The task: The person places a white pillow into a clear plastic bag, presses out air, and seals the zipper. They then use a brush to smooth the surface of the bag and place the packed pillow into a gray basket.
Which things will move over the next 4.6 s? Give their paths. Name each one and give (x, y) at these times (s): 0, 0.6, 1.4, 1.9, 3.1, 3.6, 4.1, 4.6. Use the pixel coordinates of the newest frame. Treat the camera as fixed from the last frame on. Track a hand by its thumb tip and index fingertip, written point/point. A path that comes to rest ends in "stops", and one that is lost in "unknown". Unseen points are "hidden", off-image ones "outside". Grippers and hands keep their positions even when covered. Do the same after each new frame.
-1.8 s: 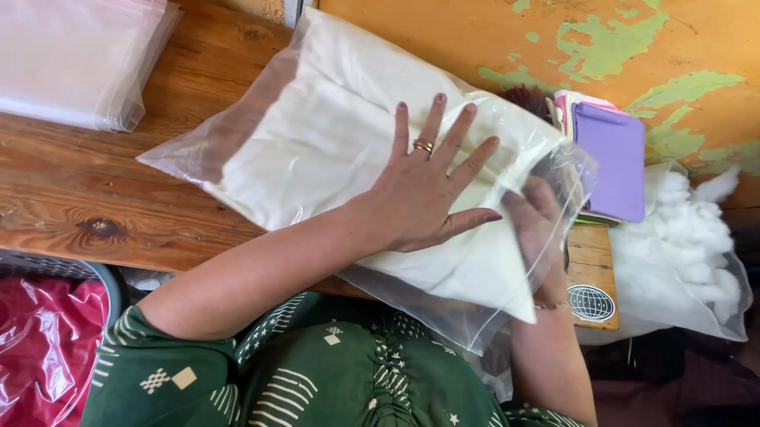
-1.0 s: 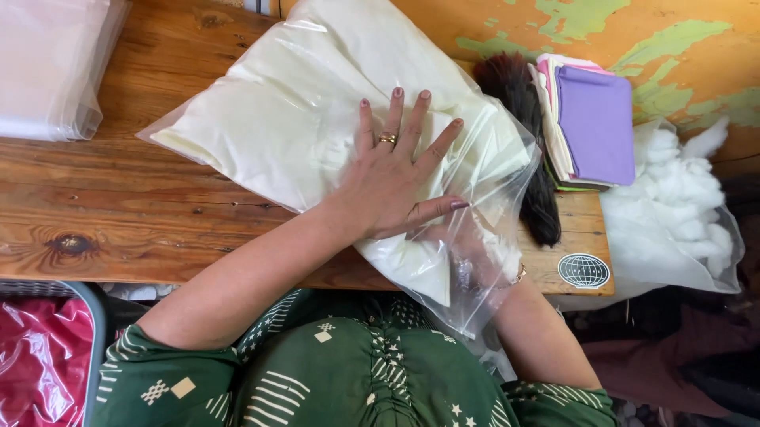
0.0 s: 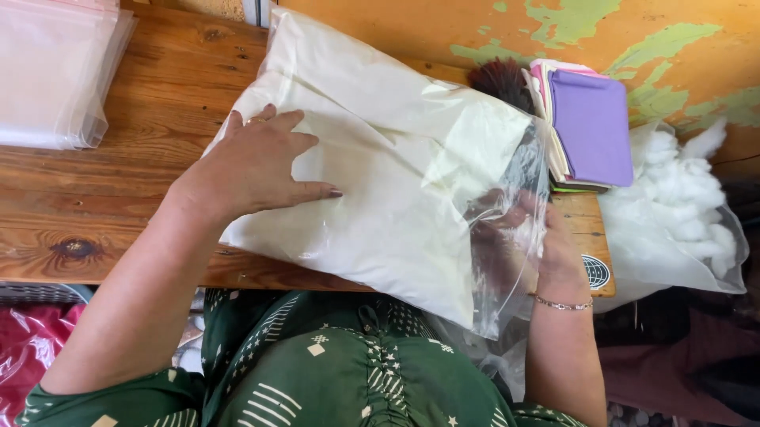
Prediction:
white pillow: (374, 172) (363, 176) (363, 189) (318, 150) (363, 178) (355, 172) (330, 164) (307, 155)
clear plastic zipper bag: (386, 178) (375, 179) (381, 190) (330, 149) (369, 178) (363, 174) (340, 166) (325, 154)
left hand: (344, 192)/(326, 138) (426, 211)/(438, 146) (340, 118)/(327, 86) (389, 97)/(374, 43) (460, 167)/(460, 113) (414, 131)/(391, 88) (418, 153)/(412, 85) (406, 132)/(408, 70)
right hand: (506, 204)/(502, 198) (511, 137)/(511, 126) (436, 183)/(448, 155) (500, 134)/(501, 110) (500, 148)/(486, 151) (510, 174)/(497, 157) (457, 146)/(415, 147) (401, 109)/(365, 128)

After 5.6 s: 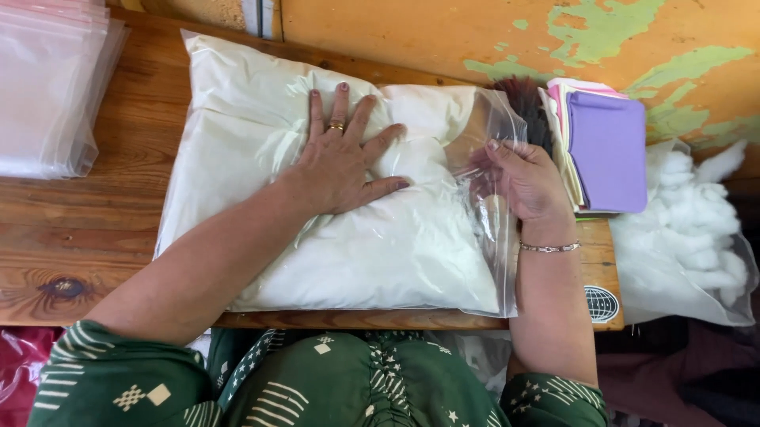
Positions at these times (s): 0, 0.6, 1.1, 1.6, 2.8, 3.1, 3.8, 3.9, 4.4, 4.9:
white pillow: (327, 190) (313, 200) (304, 205) (299, 196) (326, 213) (332, 216) (347, 199) (348, 200) (340, 210) (315, 239)
clear plastic zipper bag: (344, 190) (329, 203) (321, 206) (313, 200) (345, 211) (352, 214) (359, 198) (360, 200) (352, 210) (328, 239)
left hand: (408, 186)/(400, 131) (401, 196)/(383, 133) (470, 197)/(470, 135) (456, 185)/(454, 141) unknown
right hand: (487, 141)/(476, 151) (465, 294)/(467, 265) (465, 285)/(462, 270) (451, 296)/(458, 283) (508, 250)/(531, 245) (434, 240)/(486, 180) (367, 224)/(390, 171) (369, 229)/(392, 174) (418, 307)/(404, 252) (413, 244)/(425, 189)

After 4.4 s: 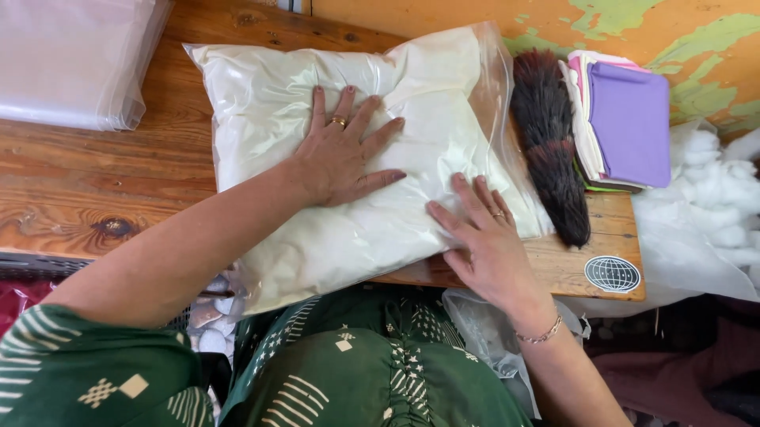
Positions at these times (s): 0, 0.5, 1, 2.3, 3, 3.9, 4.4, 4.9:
white pillow: (362, 166) (339, 190) (340, 177) (331, 181) (346, 185) (342, 186) (339, 188) (366, 157)
clear plastic zipper bag: (374, 166) (351, 190) (353, 179) (345, 183) (358, 186) (356, 187) (354, 188) (380, 158)
left hand: (403, 174)/(400, 119) (465, 87)/(449, 69) (465, 110)/(467, 83) (438, 102)/(429, 55) (410, 68)/(385, 39) (331, 100)/(297, 68) (323, 83)/(290, 55) (354, 62)/(337, 34)
right hand: (436, 265)/(424, 208) (433, 190)/(446, 139) (419, 165)/(446, 125) (427, 91)/(441, 70) (405, 104)/(430, 78) (397, 102)/(422, 78) (401, 102)/(425, 73) (455, 85)/(477, 66)

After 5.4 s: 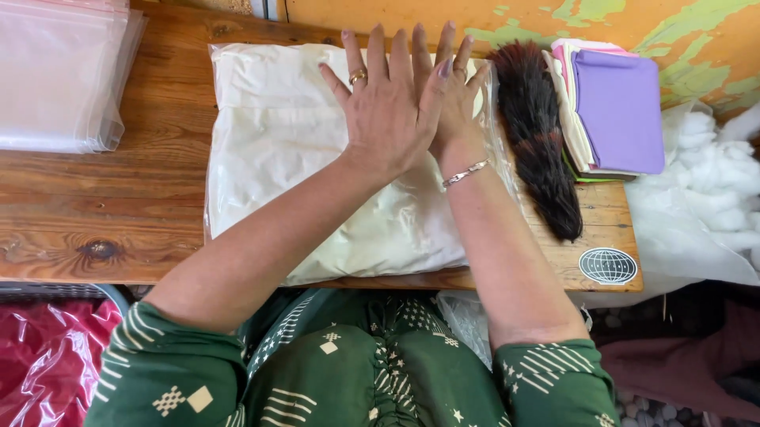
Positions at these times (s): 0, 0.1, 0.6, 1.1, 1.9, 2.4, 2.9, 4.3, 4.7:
white pillow: (344, 164) (348, 165) (350, 164) (350, 165) (344, 163) (336, 162) (328, 168) (293, 183) (290, 180)
clear plastic zipper bag: (359, 164) (364, 165) (366, 164) (367, 165) (355, 164) (346, 164) (335, 170) (306, 187) (303, 183)
left hand: (437, 69)/(403, 41) (421, 83)/(382, 47) (413, 102)/(370, 68) (412, 105)/(369, 73) (423, 119)/(371, 68) (420, 120)/(369, 68) (399, 133)/(342, 67) (447, 72)/(447, 76) (452, 73)/(454, 72)
right hand: (398, 79)/(418, 31) (389, 84)/(415, 44) (384, 91)/(410, 60) (383, 94)/(408, 62) (488, 97)/(510, 78) (470, 117)/(495, 99) (465, 100)/(473, 92) (458, 94)/(458, 90) (454, 91)/(456, 91)

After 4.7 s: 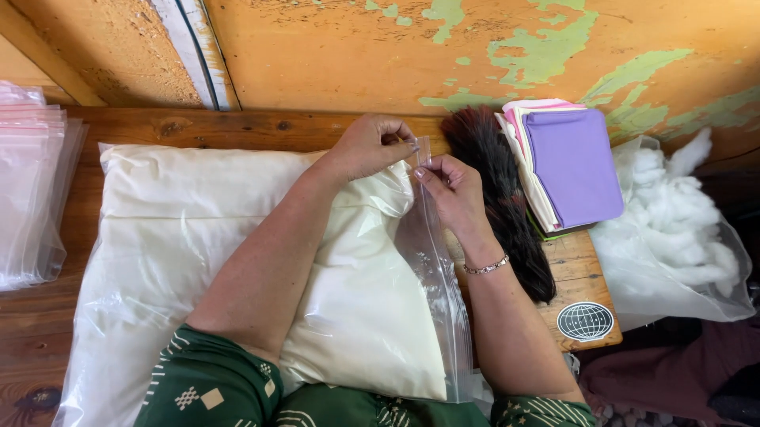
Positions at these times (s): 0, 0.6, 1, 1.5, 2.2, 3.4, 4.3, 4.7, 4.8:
left hand: (411, 150)/(412, 148) (417, 157)/(419, 153) (419, 161)/(417, 158) (424, 157)/(423, 155) (409, 148)/(411, 143) (416, 166)/(416, 160) (407, 155)/(408, 134) (408, 160)/(415, 136) (412, 165)/(419, 142)
right hand: (415, 169)/(416, 169) (414, 166)/(421, 158) (417, 166)/(418, 165) (419, 162)/(418, 165) (411, 175)/(416, 183) (410, 181)/(414, 183) (412, 194)/(418, 209) (428, 180)/(427, 198) (426, 179)/(424, 187)

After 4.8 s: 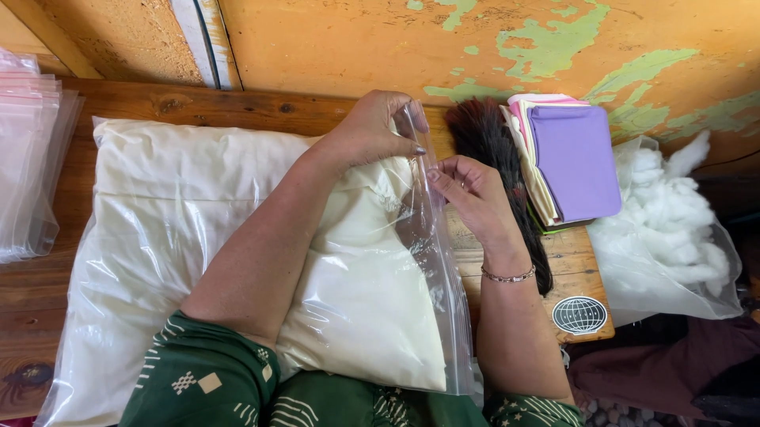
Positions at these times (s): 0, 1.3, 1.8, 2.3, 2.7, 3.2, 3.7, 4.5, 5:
left hand: (417, 153)/(425, 130) (424, 138)/(429, 134) (419, 125)/(417, 124) (400, 100)/(396, 105) (377, 88)/(375, 93) (403, 106)/(399, 110) (401, 109)/(400, 111) (415, 118)/(413, 121) (421, 123)/(417, 126)
right hand: (431, 168)/(429, 176) (420, 167)/(423, 167) (421, 169)/(425, 179) (416, 182)/(420, 205) (409, 196)/(418, 214) (413, 182)/(420, 190) (417, 181)/(423, 189) (422, 176)/(427, 185) (425, 174)/(428, 179)

